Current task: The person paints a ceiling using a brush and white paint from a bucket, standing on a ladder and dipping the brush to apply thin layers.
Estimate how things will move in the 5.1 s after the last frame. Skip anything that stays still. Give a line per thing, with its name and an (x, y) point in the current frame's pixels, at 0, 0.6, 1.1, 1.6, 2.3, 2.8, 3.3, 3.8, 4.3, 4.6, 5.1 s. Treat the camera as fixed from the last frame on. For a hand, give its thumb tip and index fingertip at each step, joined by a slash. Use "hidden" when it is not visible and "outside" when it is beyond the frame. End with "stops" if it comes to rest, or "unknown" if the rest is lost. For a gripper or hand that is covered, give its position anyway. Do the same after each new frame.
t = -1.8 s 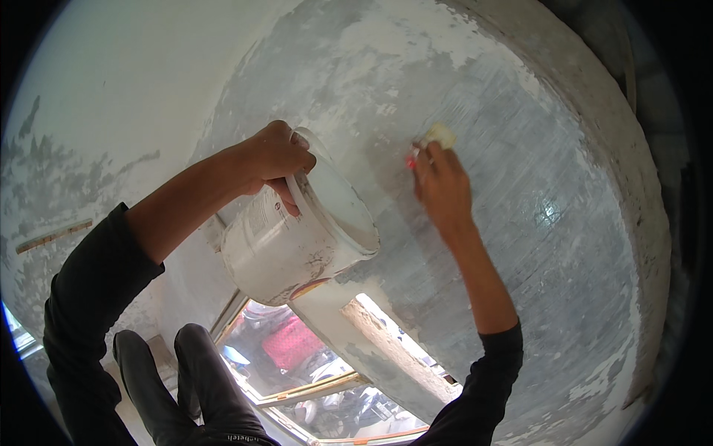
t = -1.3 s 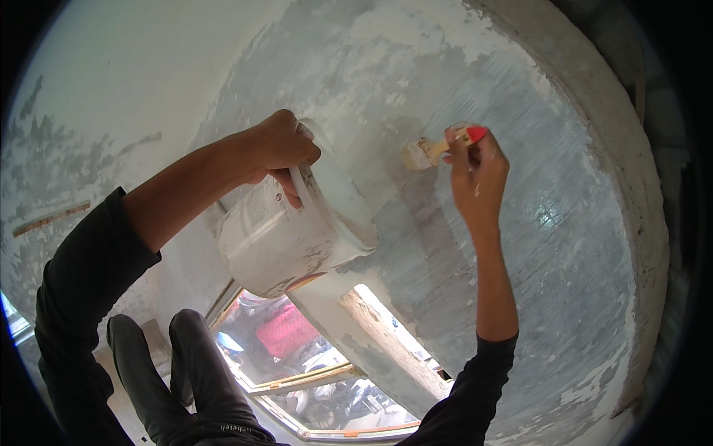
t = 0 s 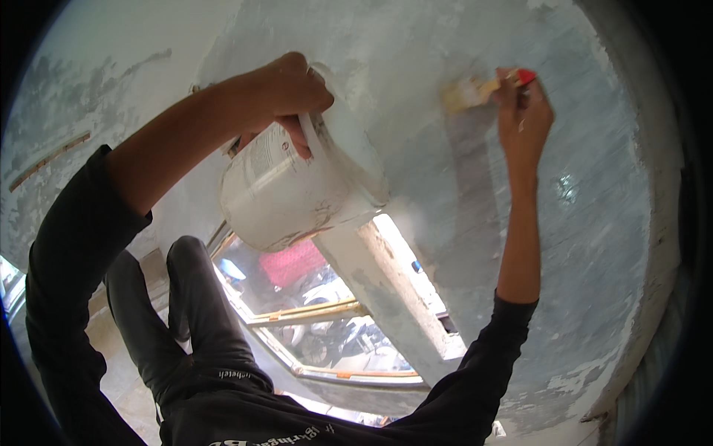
white plastic paint bucket: (303, 173) (285, 212) (265, 237) (271, 230) (263, 229) (273, 220) (285, 216) (273, 212) (281, 211) (275, 216) (273, 221)
paintbrush with red-tipped handle: (485, 89) (440, 106) (480, 88) (503, 80) (445, 90) (480, 85) (473, 78) (458, 102) (498, 66) (409, 123) (465, 101)
left hand: (326, 107)/(315, 93) (301, 130)/(297, 137) (271, 172)/(270, 166) (288, 150)/(281, 150) (277, 156)/(273, 151) (287, 159)/(286, 143) (286, 156)/(283, 141) (277, 161)/(272, 139) (278, 169)/(275, 126) (264, 180)/(270, 115) (267, 185)/(270, 119)
right hand: (506, 77)/(501, 74) (441, 104)/(443, 97) (488, 85)/(489, 71) (514, 83)/(519, 73) (440, 94)/(444, 85) (495, 70)/(500, 69) (470, 87)/(476, 80) (467, 99)/(467, 95) (494, 70)/(498, 65) (402, 142)/(401, 123) (479, 98)/(479, 97)

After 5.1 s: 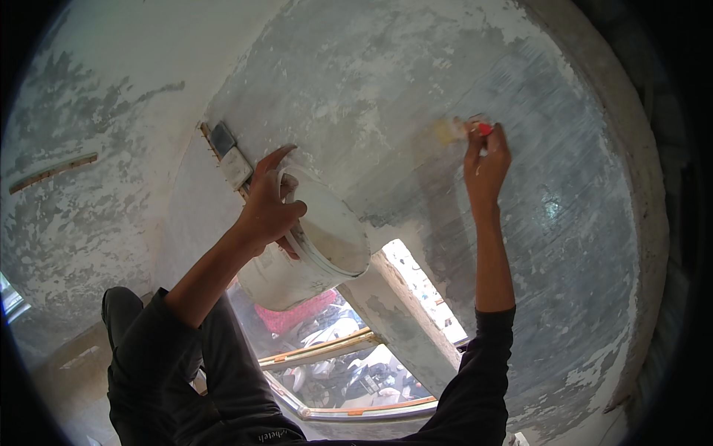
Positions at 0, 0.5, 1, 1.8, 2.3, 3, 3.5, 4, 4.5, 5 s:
white plastic paint bucket: (301, 245) (300, 244) (296, 245) (286, 250) (269, 255) (262, 265) (258, 265) (248, 269) (250, 270) (254, 271)
paintbrush with red-tipped handle: (462, 130) (434, 159) (423, 166) (385, 194) (434, 173) (359, 222) (393, 195) (342, 232) (386, 199) (328, 234)
left hand: (296, 210)/(296, 151) (295, 213)/(299, 149) (295, 214)/(299, 149) (289, 219)/(287, 168) (272, 226)/(261, 195) (265, 234)/(256, 207) (253, 241)/(248, 220) (242, 247)/(236, 226) (241, 250)/(232, 230) (244, 254)/(234, 233)
right hand: (474, 126)/(473, 125) (428, 180)/(427, 162) (432, 164)/(432, 163) (380, 209)/(377, 199) (430, 177)/(431, 169) (361, 227)/(362, 218) (387, 211)/(387, 202) (346, 234)/(345, 228) (376, 218)/(375, 208) (328, 237)/(328, 231)

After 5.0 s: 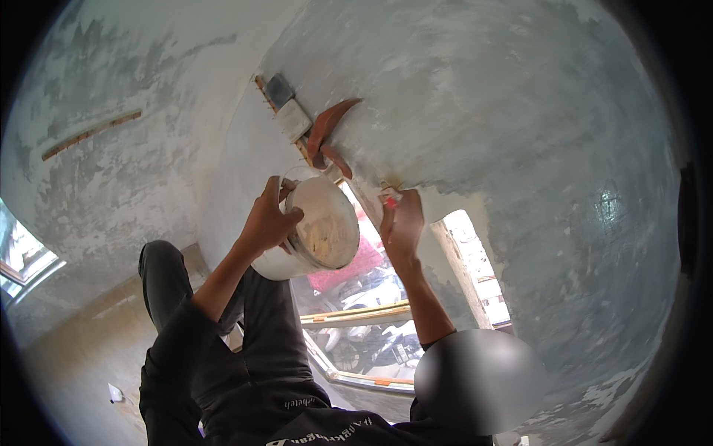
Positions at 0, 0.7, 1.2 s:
paintbrush with red-tipped handle: (390, 196) (400, 195) (469, 203)
right hand: (389, 199)/(390, 193) (388, 208)/(389, 200) (458, 196)/(460, 193)

